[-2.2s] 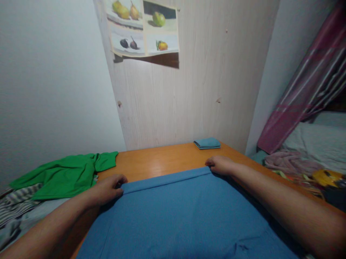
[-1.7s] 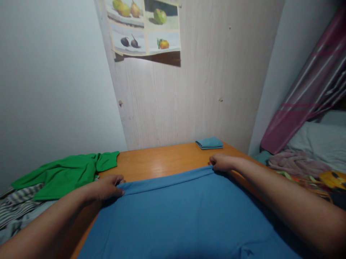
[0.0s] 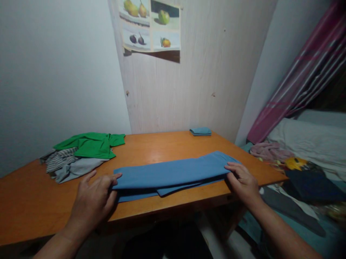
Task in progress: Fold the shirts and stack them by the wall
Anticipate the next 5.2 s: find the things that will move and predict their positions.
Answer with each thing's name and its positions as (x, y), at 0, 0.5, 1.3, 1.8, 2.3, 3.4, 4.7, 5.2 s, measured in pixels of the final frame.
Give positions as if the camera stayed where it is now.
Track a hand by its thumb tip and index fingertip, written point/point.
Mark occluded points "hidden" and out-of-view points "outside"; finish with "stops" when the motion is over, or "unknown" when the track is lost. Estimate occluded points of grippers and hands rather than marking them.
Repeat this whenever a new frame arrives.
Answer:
left hand: (115, 190)/(117, 185) (115, 197)/(118, 192) (123, 207)/(120, 200) (142, 179)/(140, 169) (143, 183)/(137, 170) (164, 196)/(165, 178) (152, 190)/(159, 180) (116, 176)/(117, 169)
right hand: (230, 173)/(225, 169) (232, 175)/(226, 170) (243, 176)/(234, 170) (206, 162)/(203, 157) (205, 163)/(208, 155) (182, 192)/(177, 176) (151, 175)/(152, 180) (138, 188)/(146, 172)

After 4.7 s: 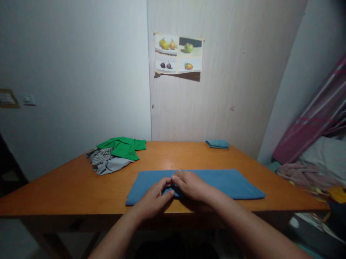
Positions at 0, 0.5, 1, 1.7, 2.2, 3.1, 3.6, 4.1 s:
blue shirt: (199, 179) (199, 179) hidden hidden (202, 182) (211, 183) stops
left hand: (173, 191)/(179, 184) (143, 175)/(143, 169) unknown
right hand: (172, 178)/(172, 183) (159, 189)/(165, 176) (159, 189)/(166, 176) (158, 191)/(166, 175) (158, 191)/(165, 175) (189, 160)/(182, 161) (191, 160)/(183, 161) (200, 160)/(197, 158)

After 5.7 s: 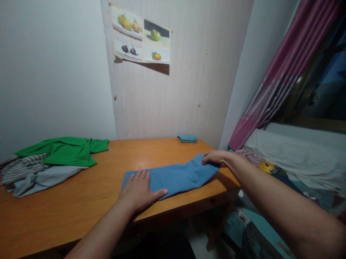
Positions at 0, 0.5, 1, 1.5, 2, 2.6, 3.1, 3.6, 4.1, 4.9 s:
blue shirt: hidden (163, 180) (160, 181) (159, 181) (156, 182) (156, 182) (157, 184) (152, 186) (120, 188) (124, 189)

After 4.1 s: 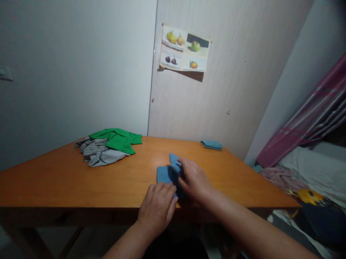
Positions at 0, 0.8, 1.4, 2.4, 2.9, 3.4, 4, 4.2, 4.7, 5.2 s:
blue shirt: (170, 174) (170, 176) (178, 180) (179, 177) (178, 177) (174, 178) (182, 176) (184, 176) stops
left hand: (174, 200)/(177, 192) (163, 210)/(169, 206) (166, 182)/(170, 173) (197, 222)/(196, 194) (160, 165)/(162, 168) (168, 168)/(170, 167) (172, 170)/(174, 172) (171, 170)/(175, 169) stops
right hand: (182, 177)/(177, 165) (168, 198)/(159, 186) (199, 181)/(193, 177) (189, 168)/(182, 162) (173, 183)/(174, 168) (179, 177)/(177, 167) (174, 188)/(173, 171) (175, 190)/(171, 176) stops

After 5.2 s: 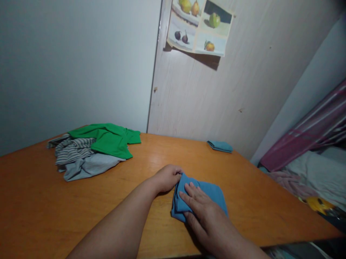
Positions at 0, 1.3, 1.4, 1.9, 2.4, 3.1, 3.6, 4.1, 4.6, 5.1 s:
blue shirt: (200, 194) (201, 194) (200, 199) (200, 199) (200, 199) (200, 202) (197, 202) (195, 202) (200, 202) (203, 200)
left hand: (181, 179)/(185, 181) (187, 179)/(184, 174) (188, 175)/(184, 172) (186, 163)/(185, 167) (203, 191)/(192, 173) (201, 192)/(194, 174) (199, 192)/(194, 174) (202, 199)/(199, 176) (204, 207)/(204, 179) (204, 203)/(203, 179)
right hand: (189, 217)/(178, 194) (183, 223)/(177, 194) (181, 227)/(177, 194) (233, 202)/(222, 188) (242, 207)/(230, 199) (217, 190)/(217, 193) (215, 191)/(214, 188) (209, 187)/(205, 183) (216, 188)/(218, 187) (220, 214)/(221, 210)

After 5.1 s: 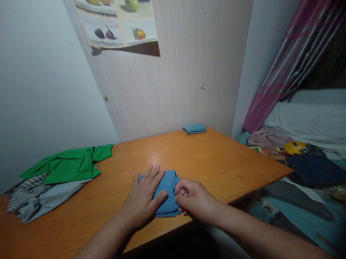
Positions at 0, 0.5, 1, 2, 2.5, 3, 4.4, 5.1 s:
blue shirt: (164, 191) (164, 191) (166, 193) (164, 195) (164, 194) (155, 198) outside outside
left hand: (165, 194)/(164, 172) (166, 196)/(165, 173) (163, 190)/(166, 173) (171, 208)/(171, 177) (171, 208)/(170, 176) unknown
right hand: (174, 200)/(176, 195) (172, 212)/(168, 201) (182, 190)/(178, 189) (174, 191)/(176, 195) (174, 189)/(180, 193) (179, 187)/(176, 179) outside/(181, 217) outside/(183, 235)

